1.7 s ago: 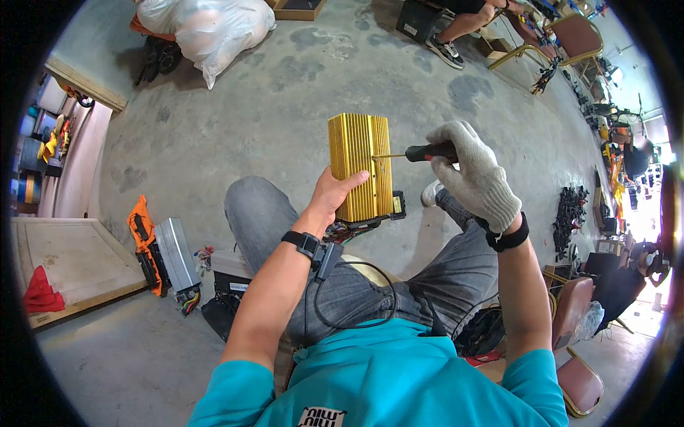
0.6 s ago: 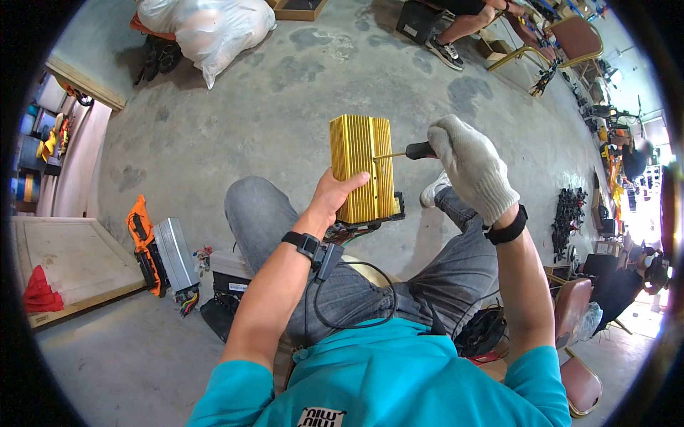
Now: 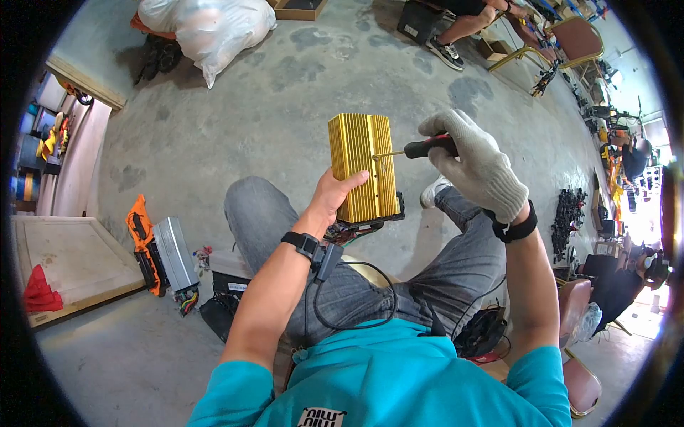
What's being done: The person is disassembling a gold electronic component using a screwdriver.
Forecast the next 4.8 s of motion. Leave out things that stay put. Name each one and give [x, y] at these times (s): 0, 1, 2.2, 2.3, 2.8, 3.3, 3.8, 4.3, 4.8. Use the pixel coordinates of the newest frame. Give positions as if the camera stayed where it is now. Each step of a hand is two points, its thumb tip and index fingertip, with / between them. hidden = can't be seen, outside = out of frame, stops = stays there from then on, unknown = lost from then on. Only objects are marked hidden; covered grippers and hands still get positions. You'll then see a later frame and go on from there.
gold ribbed aluminum casing: [363, 167] [363, 165] [361, 164] [361, 164] [362, 164] [362, 163] [359, 162] [346, 156] [330, 152]
black and red screwdriver: [419, 149] [415, 143] [408, 139] [411, 139] [408, 134] [409, 134] [426, 136] [449, 162] [434, 182]
circuit board with colored wires and black end plate: [357, 227] [359, 226] [361, 226] [361, 226] [362, 226] [362, 225] [360, 224] [359, 216] [355, 208]
left hand: [365, 173]/[364, 165] [364, 170]/[364, 162] [357, 165]/[362, 162] [358, 165]/[362, 164] [359, 166]/[361, 163] [361, 166]/[365, 162] [357, 164]/[361, 162] [344, 156]/[348, 158] [324, 151]/[330, 151]
right hand: [430, 147]/[432, 129] [425, 144]/[425, 128] [427, 133]/[428, 112] [429, 134]/[429, 111] [416, 136]/[417, 110] [428, 137]/[422, 105] [446, 139]/[450, 108] [469, 160]/[475, 147] [451, 172]/[453, 174]

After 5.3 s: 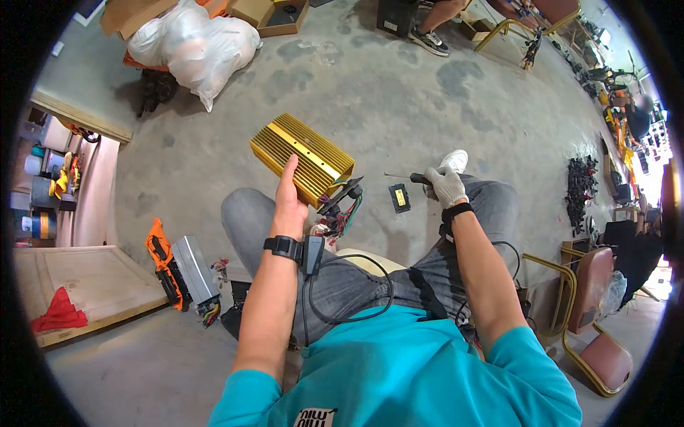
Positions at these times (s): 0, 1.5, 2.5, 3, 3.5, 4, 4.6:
black and red screwdriver: [418, 178] [427, 180] [430, 173] [396, 162] [375, 180] [377, 193] [379, 198]
left hand: [290, 154]/[301, 152] [292, 162]/[301, 163] [293, 161]/[302, 161] [294, 155]/[307, 156] [302, 160]/[313, 157] [300, 161]/[311, 157] [306, 162]/[316, 159]
right hand: [427, 170]/[427, 179] [429, 178]/[434, 178] [433, 169]/[429, 177] [376, 174]/[377, 174] [358, 185]/[355, 185] [363, 204]/[362, 206] [363, 215]/[367, 214]

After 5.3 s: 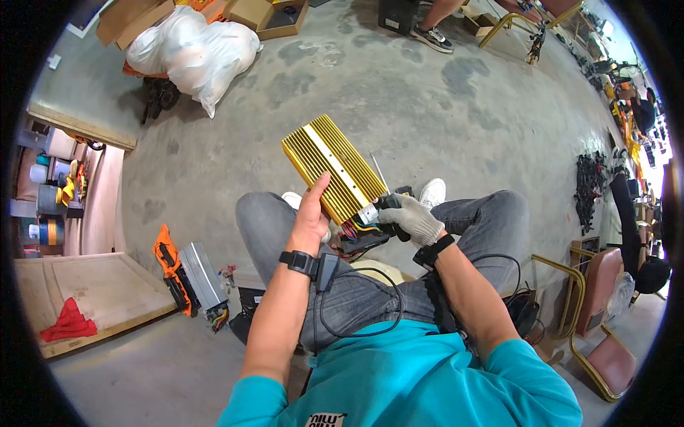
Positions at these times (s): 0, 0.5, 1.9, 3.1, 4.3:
gold ribbed aluminum casing: [335, 168] [337, 168] [320, 164] [296, 170] [310, 179]
black and red screwdriver: [390, 200] [393, 200] [390, 207] [433, 192] [431, 199]
circuit board with colored wires and black end plate: [366, 222] [367, 225] [362, 218] [406, 187] [412, 204]
left hand: [323, 173]/[332, 170] [326, 174]/[335, 171] [309, 167]/[320, 164] [271, 173]/[290, 168] [311, 174]/[309, 175]
right hand: [377, 215]/[373, 212] [377, 206]/[376, 214] [372, 224]/[373, 218] [407, 196]/[410, 197] [407, 207]/[411, 212]

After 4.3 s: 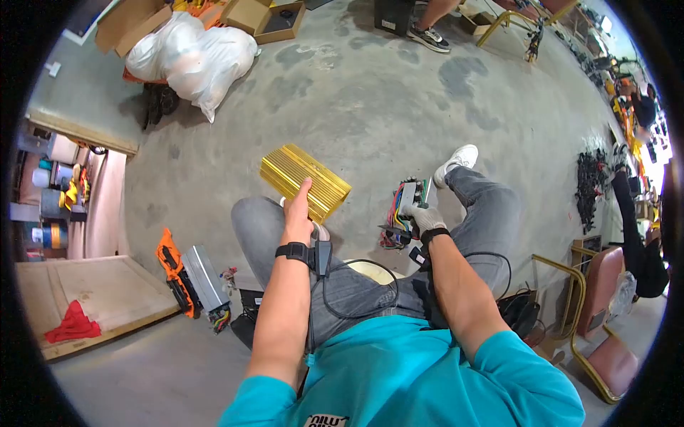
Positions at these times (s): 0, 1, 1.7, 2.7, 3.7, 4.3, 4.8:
gold ribbed aluminum casing: [306, 183] [309, 186] [312, 160] [321, 155] stops
black and red screwdriver: [425, 201] [418, 200] [383, 210] [375, 220] [379, 232] [378, 239] [380, 239]
circuit board with colored wires and black end plate: [407, 206] [404, 197] [365, 201] [361, 213] [365, 223] [364, 231] [365, 232]
left hand: [305, 178]/[304, 179] [316, 194]/[303, 192] [318, 166]/[306, 167] [320, 148]/[317, 153] [341, 174]/[338, 172] [342, 209]/[338, 210] [345, 208]/[347, 211]
right hand: [402, 209]/[406, 213] [398, 205]/[401, 206] [367, 214]/[378, 218] [364, 226]/[378, 215] [367, 236]/[380, 230] [364, 245]/[377, 239] [365, 244]/[375, 241]

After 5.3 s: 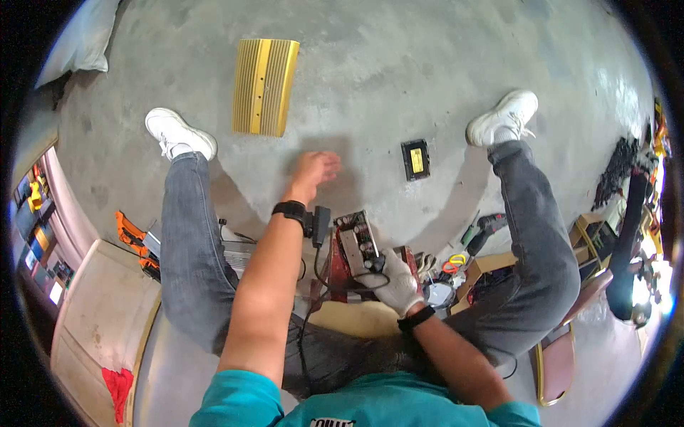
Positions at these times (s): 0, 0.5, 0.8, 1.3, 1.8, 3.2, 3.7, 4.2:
black and red screwdriver: [377, 258] [404, 242] [441, 287] [429, 354] [401, 407] [466, 369] [374, 364] [410, 348]
circuit board with colored wires and black end plate: [356, 244] [382, 229] [413, 276] [392, 354] [352, 396] [323, 327] [310, 356] [369, 368]
left hand: [325, 154]/[333, 156] [239, 161]/[267, 145] [230, 338]/[254, 314] [333, 333]/[337, 304] [276, 397]/[325, 355] [282, 346]/[290, 310] [280, 351]/[260, 325] [358, 388]/[337, 378]
right hand: [360, 271]/[367, 258] [382, 259]/[396, 243] [404, 305]/[414, 283] [386, 370]/[408, 342] [373, 410]/[396, 402] [459, 380]/[458, 366] [351, 375]/[345, 356] [400, 354]/[395, 343]

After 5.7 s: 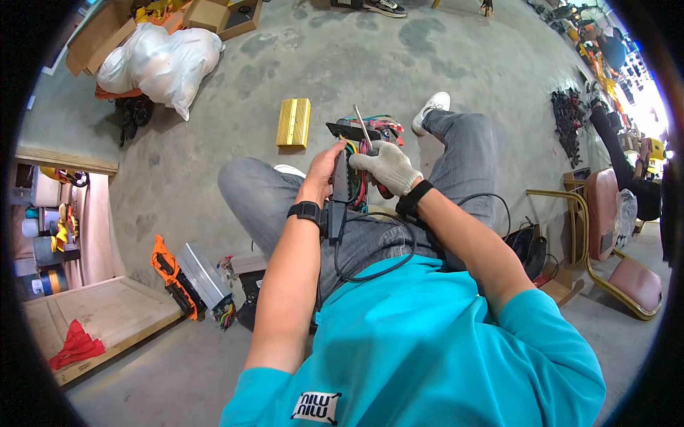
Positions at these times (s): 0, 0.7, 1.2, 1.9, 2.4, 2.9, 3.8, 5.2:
black and red screwdriver: [372, 153] [365, 161] [359, 168] [361, 172] [368, 162] [376, 147] [391, 137] [387, 146]
circuit board with colored wires and black end plate: [351, 170] [343, 161] [338, 163] [338, 162] [340, 163] stops
left hand: [341, 140]/[350, 151] [325, 135]/[339, 138] [316, 134]/[326, 133] [314, 134]/[325, 136] [316, 132]/[332, 134] [318, 131]/[333, 135] [322, 134]/[335, 138] [325, 135]/[337, 141]
right hand: [352, 162]/[364, 165] [349, 173]/[358, 166] [350, 179]/[356, 172] [344, 187]/[347, 178] [362, 175]/[362, 163] [387, 161]/[373, 143] [416, 134]/[412, 128] [402, 148]/[406, 135]

